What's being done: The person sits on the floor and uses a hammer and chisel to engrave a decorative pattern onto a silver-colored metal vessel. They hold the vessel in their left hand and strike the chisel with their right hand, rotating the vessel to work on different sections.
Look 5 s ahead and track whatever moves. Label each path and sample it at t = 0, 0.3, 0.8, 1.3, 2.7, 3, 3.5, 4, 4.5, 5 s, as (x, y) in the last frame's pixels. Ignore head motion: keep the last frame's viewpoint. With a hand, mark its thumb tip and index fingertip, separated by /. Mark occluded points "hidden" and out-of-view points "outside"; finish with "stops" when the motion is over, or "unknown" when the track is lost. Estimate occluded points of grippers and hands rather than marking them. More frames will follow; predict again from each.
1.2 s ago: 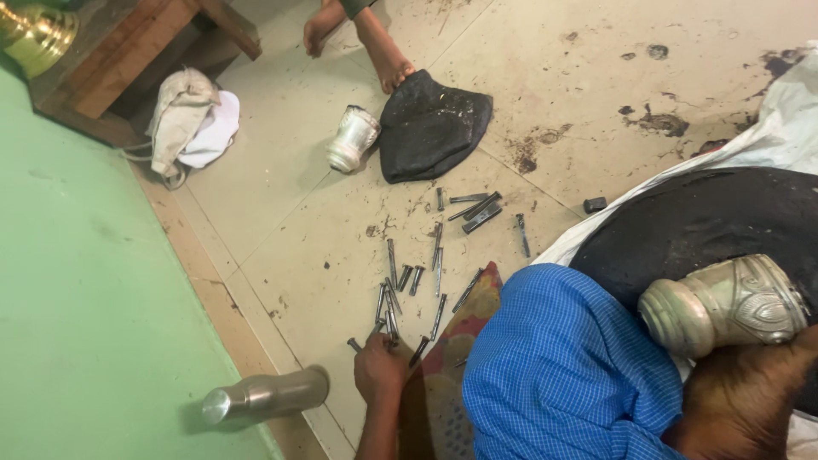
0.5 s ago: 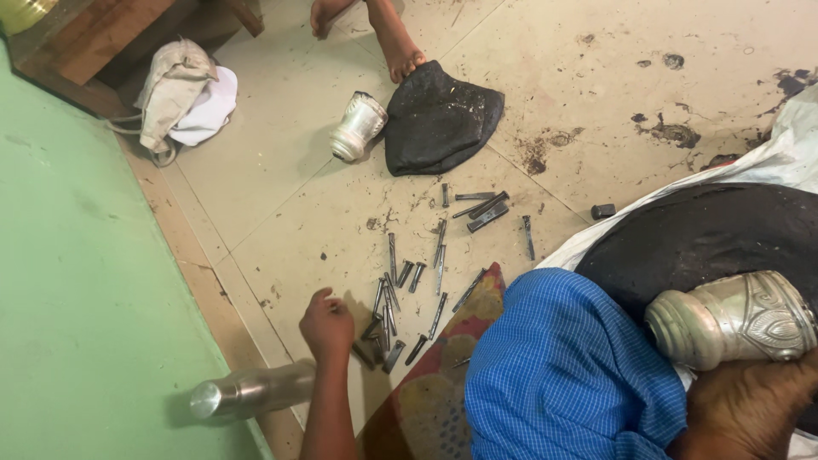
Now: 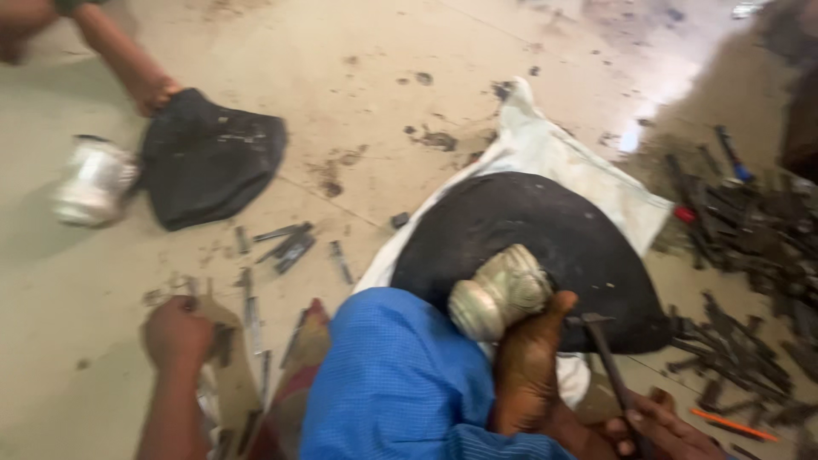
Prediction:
black-handled hammer: (611, 371) (657, 350) (711, 308) (628, 259) (668, 240) (666, 240) (613, 231) (625, 201) (600, 262) (672, 243)
thin steel chisel: (271, 323) (371, 258) (504, 237) (515, 234) (498, 220) (510, 220) (517, 219) (521, 226) (521, 232) (527, 239)
left hand: (205, 296)/(197, 286) (387, 257)/(370, 244) (518, 249)/(514, 236) (515, 248)/(524, 229) (514, 224)/(497, 198) (515, 232)/(522, 214) (509, 243)/(524, 221) (516, 239)/(527, 232) (518, 245)/(526, 234) (521, 253)/(532, 242)
right hand: (629, 398)/(617, 392) (665, 403)/(663, 379) (764, 418)/(779, 371) (693, 373)/(679, 284) (727, 343)/(737, 274) (720, 346)/(727, 277) (709, 348)/(688, 285) (712, 325)/(694, 272) (670, 368)/(644, 298) (698, 420)/(688, 348)

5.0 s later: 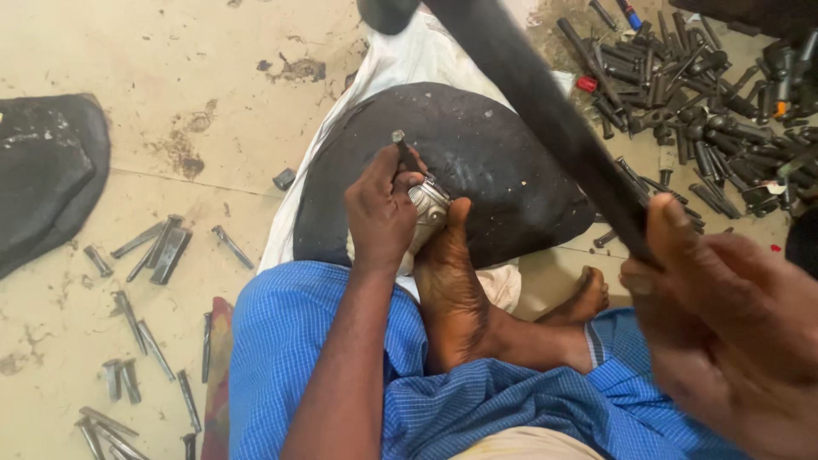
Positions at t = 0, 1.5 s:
black-handled hammer: (543, 115) (596, 207)
thin steel chisel: (406, 155) (438, 175)
left hand: (406, 172)/(411, 157) (434, 190)/(434, 163)
right hand: (599, 293)/(576, 227) (620, 331)/(620, 316)

